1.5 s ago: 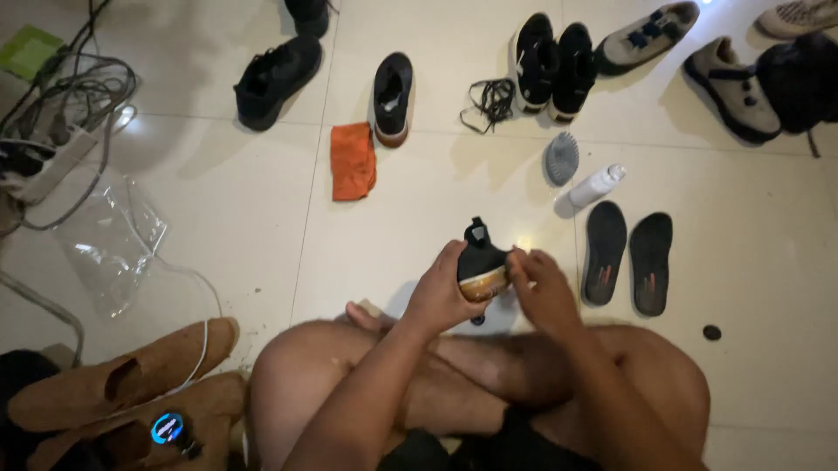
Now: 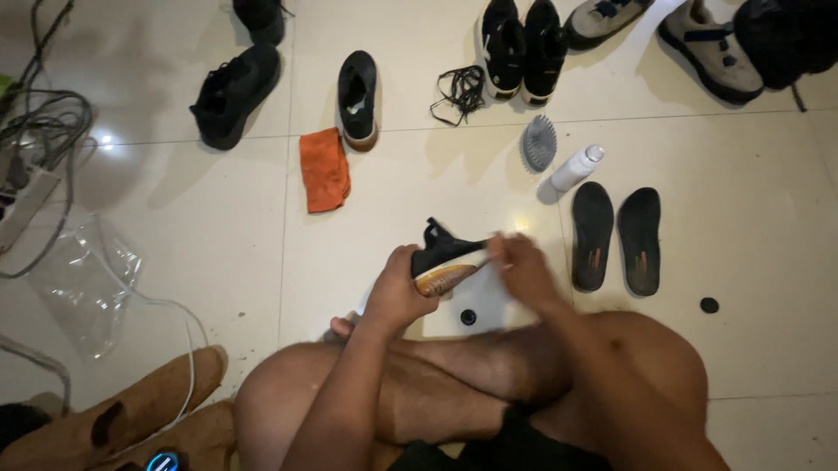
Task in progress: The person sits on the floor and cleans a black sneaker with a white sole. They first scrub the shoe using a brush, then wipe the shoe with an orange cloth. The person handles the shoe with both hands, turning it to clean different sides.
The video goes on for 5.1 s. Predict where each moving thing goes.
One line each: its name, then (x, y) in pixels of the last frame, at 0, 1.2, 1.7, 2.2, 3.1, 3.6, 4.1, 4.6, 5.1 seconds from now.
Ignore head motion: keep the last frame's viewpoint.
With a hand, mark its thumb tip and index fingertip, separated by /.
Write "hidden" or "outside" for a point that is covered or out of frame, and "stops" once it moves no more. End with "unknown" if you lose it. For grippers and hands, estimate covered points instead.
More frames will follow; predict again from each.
wooden shoe brush: (498, 254) (447, 268) (452, 262) (451, 266) (450, 271) (446, 273) (453, 273) (450, 270) (437, 277)
left hand: (439, 300)/(417, 248) (433, 300)/(409, 257) (432, 300)/(406, 256) (436, 299)/(407, 257) (430, 306)/(409, 261) stops
right hand: (490, 247)/(493, 248) (440, 294)/(434, 267) (442, 283)/(440, 258) (443, 285)/(441, 260) (437, 301)/(423, 267) (430, 304)/(418, 269) (441, 304)/(427, 270) (437, 301)/(425, 267) (427, 313)/(408, 279)

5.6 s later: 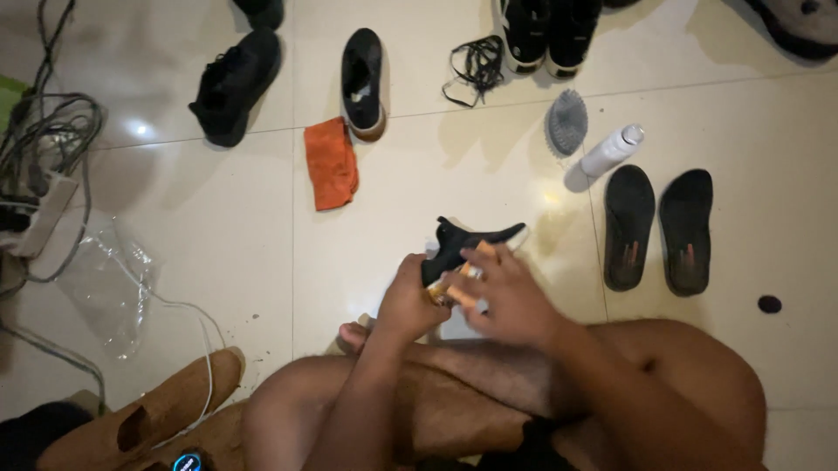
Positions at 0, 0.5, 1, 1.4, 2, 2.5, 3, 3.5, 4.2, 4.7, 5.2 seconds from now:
wooden shoe brush: (471, 273) (496, 266) (468, 265) (482, 256) (456, 273) (460, 274) (464, 272) (485, 263) (515, 234) (504, 243) (498, 245)
left hand: (451, 309)/(425, 259) (445, 308)/(420, 262) (446, 307)/(419, 263) (444, 308)/(421, 266) (441, 306)/(420, 263) (447, 310)/(427, 262) (451, 306)/(427, 257) (457, 302)/(429, 255) (465, 301)/(431, 239) (473, 298)/(430, 238) (465, 297)/(424, 237)
right hand: (463, 310)/(445, 276) (485, 300)/(472, 270) (460, 303)/(446, 268) (477, 286)/(467, 256) (447, 310)/(430, 271) (447, 309)/(437, 276) (455, 311)/(445, 275) (463, 291)/(466, 262) (512, 242)/(513, 213) (502, 247)/(497, 243) (495, 256)/(491, 222)

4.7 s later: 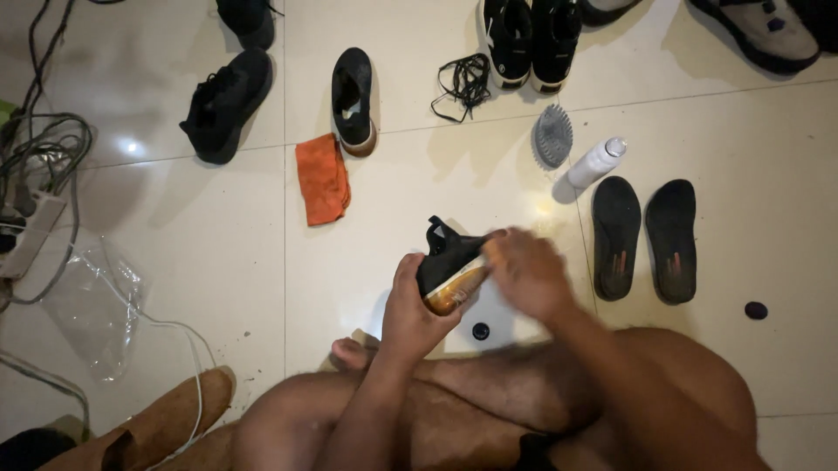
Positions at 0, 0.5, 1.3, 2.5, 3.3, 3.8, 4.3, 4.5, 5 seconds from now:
black sneaker with white and tan sole: (453, 264) (448, 262) (446, 244) (444, 258) (425, 259) (430, 247) (432, 248) (436, 256) (439, 257)
wooden shoe brush: (494, 253) (487, 254) (459, 276) (502, 231) (465, 249) (439, 265) (439, 266) (487, 233) (486, 234)
left hand: (464, 308)/(421, 250) (456, 308)/(414, 249) (446, 302)/(407, 252) (442, 304)/(402, 251) (433, 304)/(395, 253) (428, 307)/(396, 256) (428, 301)/(397, 254) (434, 301)/(398, 249) (438, 301)/(403, 249)
right hand: (491, 257)/(487, 252) (485, 266)/(480, 232) (449, 312)/(436, 283) (500, 233)/(498, 216) (451, 273)/(448, 245) (431, 295)/(421, 260) (428, 296)/(426, 265) (485, 243)/(485, 214) (484, 242)/(485, 214)

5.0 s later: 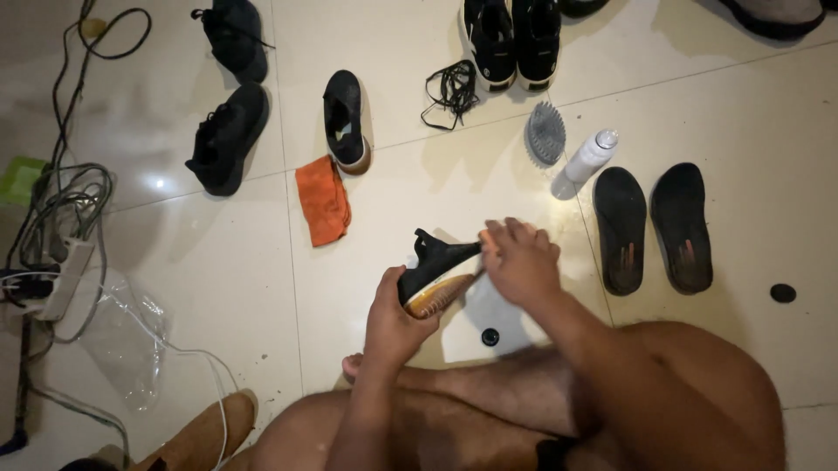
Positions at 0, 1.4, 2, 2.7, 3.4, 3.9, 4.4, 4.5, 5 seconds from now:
black sneaker with white and tan sole: (440, 271) (438, 271) (437, 269) (433, 279) (423, 281) (423, 279) (434, 266) (449, 248) (453, 249)
wooden shoe brush: (488, 243) (494, 239) (501, 229) (514, 235) (477, 249) (468, 260) (468, 272) (435, 290) (431, 294)
left hand: (442, 316)/(404, 266) (440, 315)/(399, 264) (436, 316)/(395, 266) (427, 323)/(392, 279) (420, 329)/(392, 285) (430, 316)/(392, 274) (444, 313)/(407, 259) (425, 302)/(412, 258) (433, 305)/(406, 262)
right hand: (487, 252)/(487, 223) (487, 247)/(484, 222) (501, 226)/(493, 219) (513, 215)/(504, 214) (473, 256)/(470, 229) (462, 269)/(457, 239) (453, 290)/(454, 261) (420, 331)/(404, 291) (417, 334)/(407, 301)

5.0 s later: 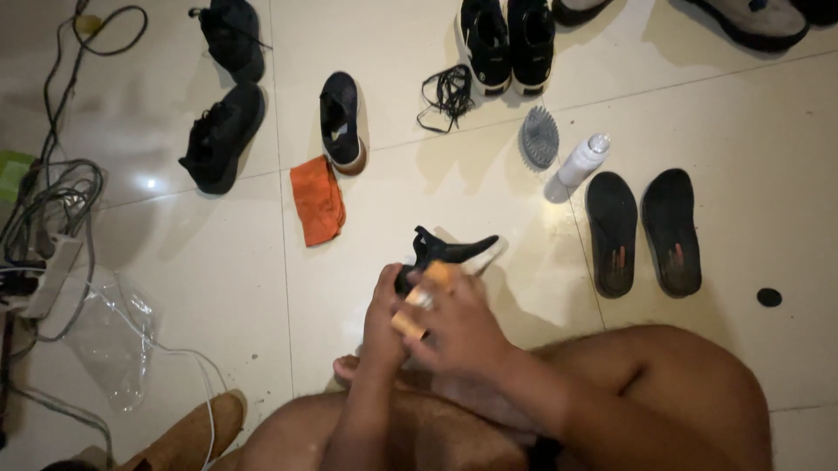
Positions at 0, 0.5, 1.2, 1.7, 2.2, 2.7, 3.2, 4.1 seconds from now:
black sneaker with white and tan sole: (443, 255) (445, 258) (420, 264) (428, 263) (417, 265) (423, 263) (415, 265) (445, 264)
wooden shoe brush: (420, 300) (427, 293) (522, 294) (544, 286) (548, 296) stops
orange cloth: (317, 200) (317, 200) (317, 200) (317, 200) (317, 200) (307, 200) (318, 197) (498, 236)
right hand: (406, 339)/(397, 307) (409, 330)/(397, 290) (521, 257)/(528, 278) (541, 244)/(565, 264) (449, 206)/(459, 201) (324, 209)/(345, 214) (336, 201)/(341, 203) (512, 272)/(504, 236)

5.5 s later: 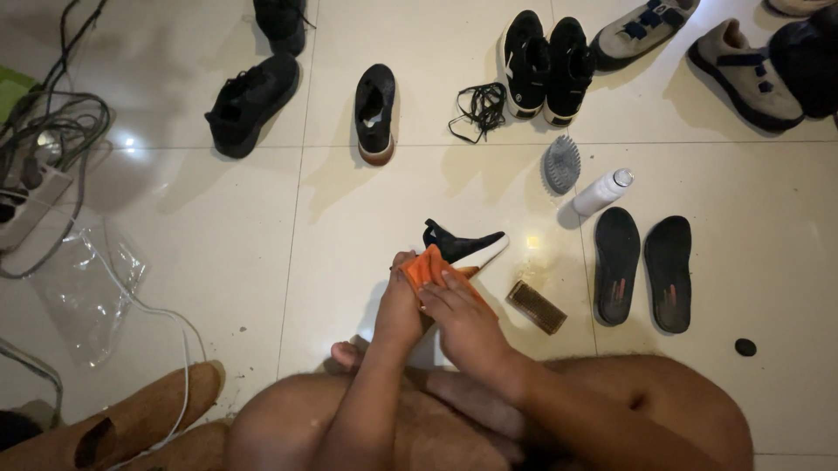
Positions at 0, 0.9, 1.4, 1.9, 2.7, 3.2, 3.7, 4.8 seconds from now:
black sneaker with white and tan sole: (457, 251) (444, 263) (450, 265) (438, 267) (441, 265) (457, 252) (455, 255) (440, 269)
orange cloth: (431, 271) (477, 251) (521, 246) (474, 252) (476, 248) (445, 269) (436, 288) (482, 248)
left hand: (435, 303)/(413, 253) (438, 306)/(418, 252) (432, 309)/(416, 254) (434, 312)/(414, 255) (438, 307)/(411, 253) (449, 306)/(416, 248) (454, 316)/(410, 246) (446, 304)/(401, 253)
right hand: (436, 307)/(418, 291) (485, 290)/(463, 262) (548, 250)/(537, 222) (482, 294)/(457, 269) (499, 294)/(474, 271) (478, 290)/(457, 272) (463, 306)/(443, 305) (500, 274)/(486, 245)

